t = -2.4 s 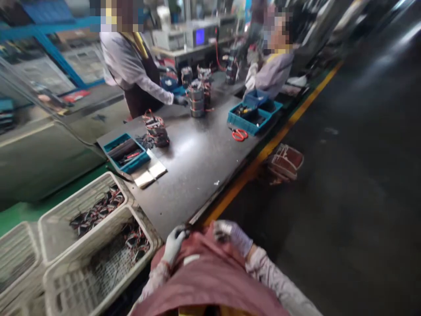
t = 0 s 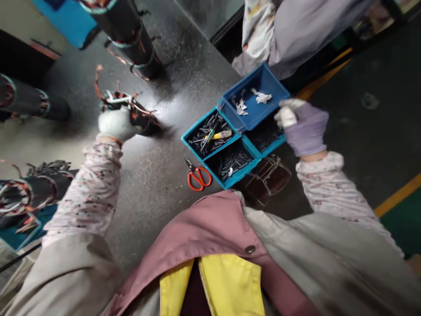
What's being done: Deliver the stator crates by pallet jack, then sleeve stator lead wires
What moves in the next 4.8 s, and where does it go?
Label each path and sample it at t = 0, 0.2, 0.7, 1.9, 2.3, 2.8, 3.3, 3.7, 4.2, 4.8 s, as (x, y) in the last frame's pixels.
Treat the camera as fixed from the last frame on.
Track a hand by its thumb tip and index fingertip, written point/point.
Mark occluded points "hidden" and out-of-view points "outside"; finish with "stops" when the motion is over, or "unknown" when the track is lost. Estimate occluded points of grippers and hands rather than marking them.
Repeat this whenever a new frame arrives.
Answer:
stator with loose lead wires: (124, 111) (135, 150) (159, 195) (163, 200) (156, 200) (159, 201) stops
stator with loose lead wires: (145, 123) (155, 155) hidden hidden hidden hidden hidden hidden hidden hidden
left hand: (141, 125)/(124, 111) (156, 160)/(142, 147) (177, 204)/(167, 190) (178, 209)/(173, 195) (175, 208)/(169, 195) (175, 209)/(168, 196) (177, 207)/(171, 197) stops

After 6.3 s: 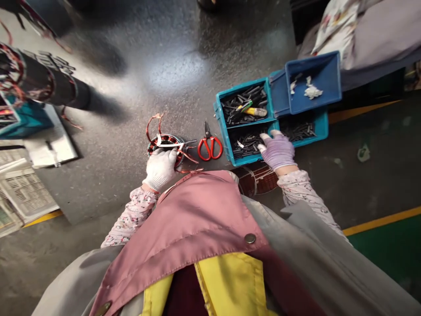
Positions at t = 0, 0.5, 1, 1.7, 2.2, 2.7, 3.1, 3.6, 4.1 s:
left hand: (179, 164)/(177, 153) (178, 163)/(175, 154) (180, 165)/(178, 150) (180, 165)/(179, 151) (181, 166)/(179, 152) (180, 166)/(180, 153) (181, 165)/(180, 152) (156, 138)/(164, 133) (161, 150)/(154, 131)
right hand: (254, 144)/(253, 139) (235, 154)/(236, 150) (236, 153)/(236, 150) (251, 142)/(247, 139) (202, 148)/(204, 152) unknown

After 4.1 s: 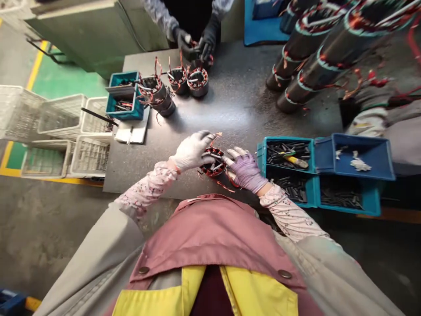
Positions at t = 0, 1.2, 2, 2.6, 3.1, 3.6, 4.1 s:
stator with loose lead wires: (212, 162) (217, 161) (219, 159) (211, 156) (178, 143) (158, 153) (162, 148)
left hand: (210, 156)/(212, 142) (208, 172)/(205, 174) (209, 166)/(206, 167) (214, 172)/(216, 168) (188, 154)/(190, 156) (177, 158)/(178, 157) (213, 159)/(211, 160)
right hand: (226, 171)/(222, 158) (217, 173)/(216, 160) (216, 173)/(215, 160) (226, 154)/(218, 150) (218, 160)/(218, 151) (211, 151)/(211, 153) (213, 176)/(213, 164)

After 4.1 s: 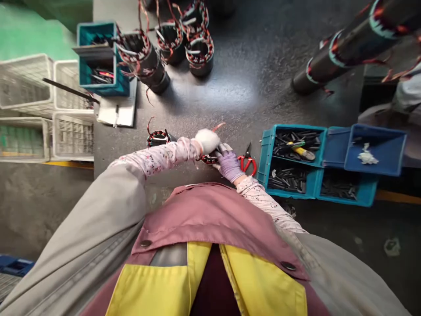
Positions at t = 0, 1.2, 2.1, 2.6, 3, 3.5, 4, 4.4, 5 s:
stator with loose lead wires: (210, 154) (208, 154) (174, 136) stops
tall stack of stators: (345, 48) (345, 48) hidden hidden (236, 119) (225, 161) (218, 164) (204, 168) (189, 160)
black insulating sleeve: hidden hidden hidden hidden hidden hidden hidden (250, 137) (241, 135)
left hand: (214, 148)/(212, 150) (214, 167)/(211, 165) (183, 147)/(182, 150) outside/(207, 24) (242, 90)/(231, 93) (207, 140)/(201, 137) (209, 147)/(201, 145) (217, 159)/(213, 154) (216, 161)/(215, 157)
right hand: (213, 166)/(213, 153) (236, 144)/(224, 141) unknown

